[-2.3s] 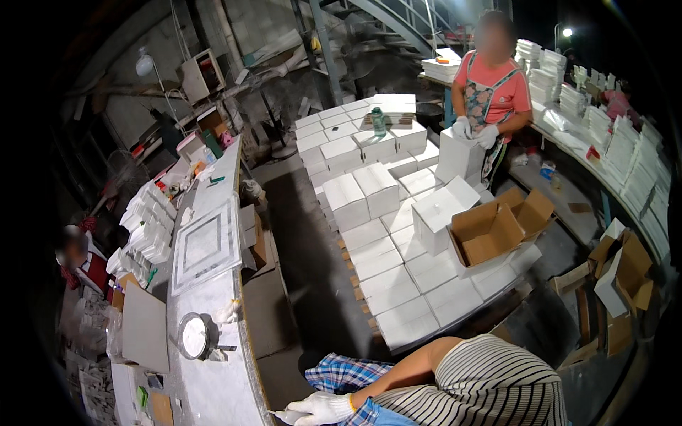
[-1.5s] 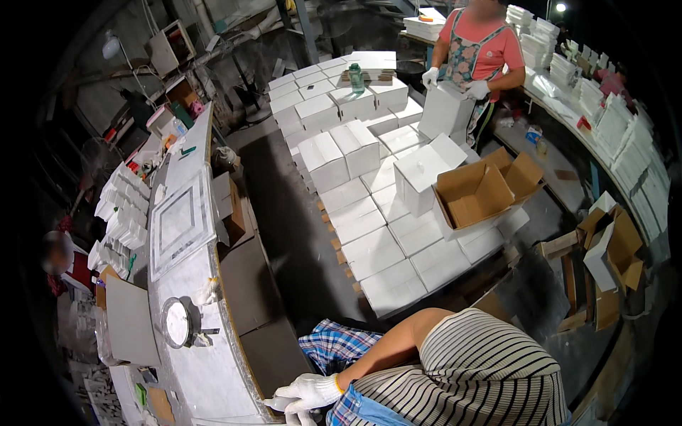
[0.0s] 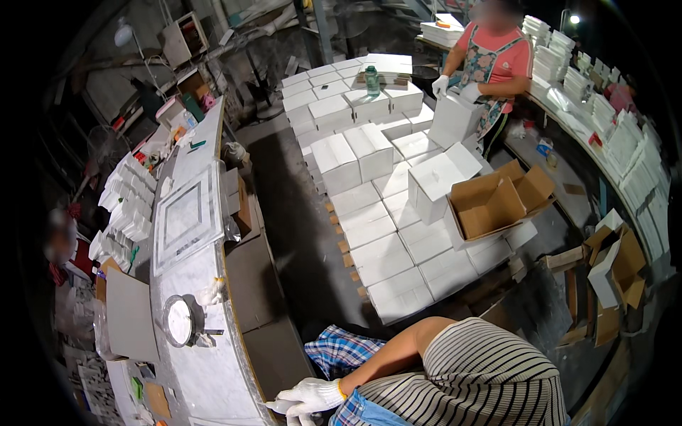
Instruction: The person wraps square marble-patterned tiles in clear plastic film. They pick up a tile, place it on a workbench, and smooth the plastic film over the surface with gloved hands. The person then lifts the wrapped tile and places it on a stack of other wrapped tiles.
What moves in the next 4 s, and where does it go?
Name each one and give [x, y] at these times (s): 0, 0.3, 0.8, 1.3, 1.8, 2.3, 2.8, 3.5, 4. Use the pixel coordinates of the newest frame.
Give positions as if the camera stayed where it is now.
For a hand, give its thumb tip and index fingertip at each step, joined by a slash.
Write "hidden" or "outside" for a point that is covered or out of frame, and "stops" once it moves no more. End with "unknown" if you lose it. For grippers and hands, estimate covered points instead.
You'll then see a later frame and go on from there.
left hand: [310, 414]/[301, 408] [308, 415]/[299, 409] [309, 414]/[300, 409] [312, 416]/[302, 408] [310, 416]/[300, 409] [302, 411]/[289, 403] stops

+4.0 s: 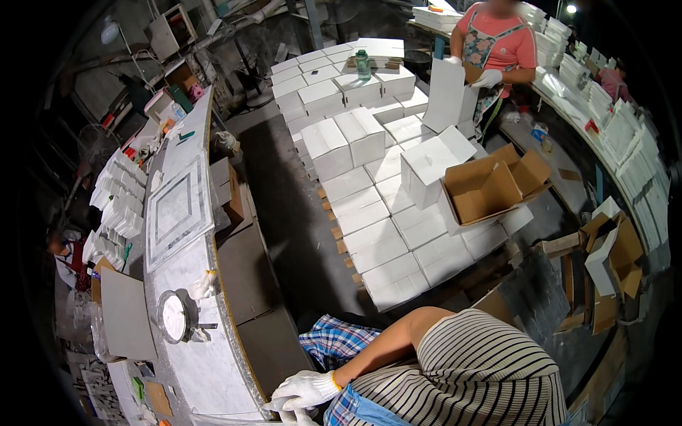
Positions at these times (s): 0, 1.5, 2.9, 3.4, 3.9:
small translucent squeeze bottle: [281, 405] [283, 405] [297, 404] [294, 406] [290, 407]
left hand: [302, 400]/[284, 394] [305, 402]/[282, 397] [304, 399]/[305, 398] unknown
right hand: [287, 407]/[276, 401] [289, 407]/[277, 402] [301, 406]/[284, 397] [298, 409]/[285, 399] [296, 410]/[280, 400]

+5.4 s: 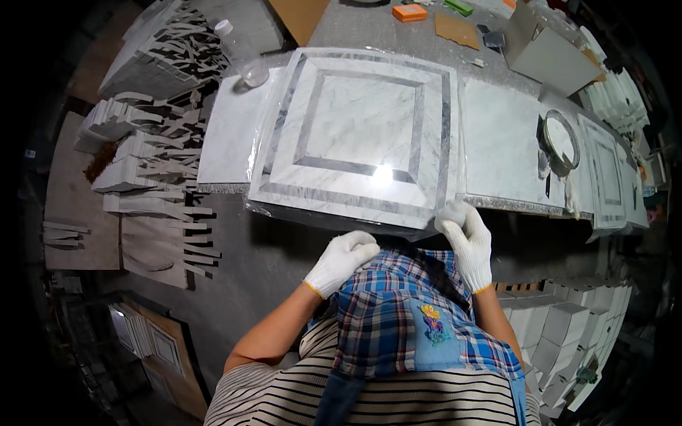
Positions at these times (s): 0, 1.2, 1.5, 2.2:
small translucent squeeze bottle: [450, 217] [415, 219] [411, 225] [411, 227]
left hand: [375, 248]/[376, 245] [331, 206]/[345, 206] [331, 208]/[341, 209] [312, 206]/[323, 205]
right hand: [444, 222]/[450, 206] [411, 231]/[418, 211] [406, 236]/[415, 214] [396, 238]/[401, 215]

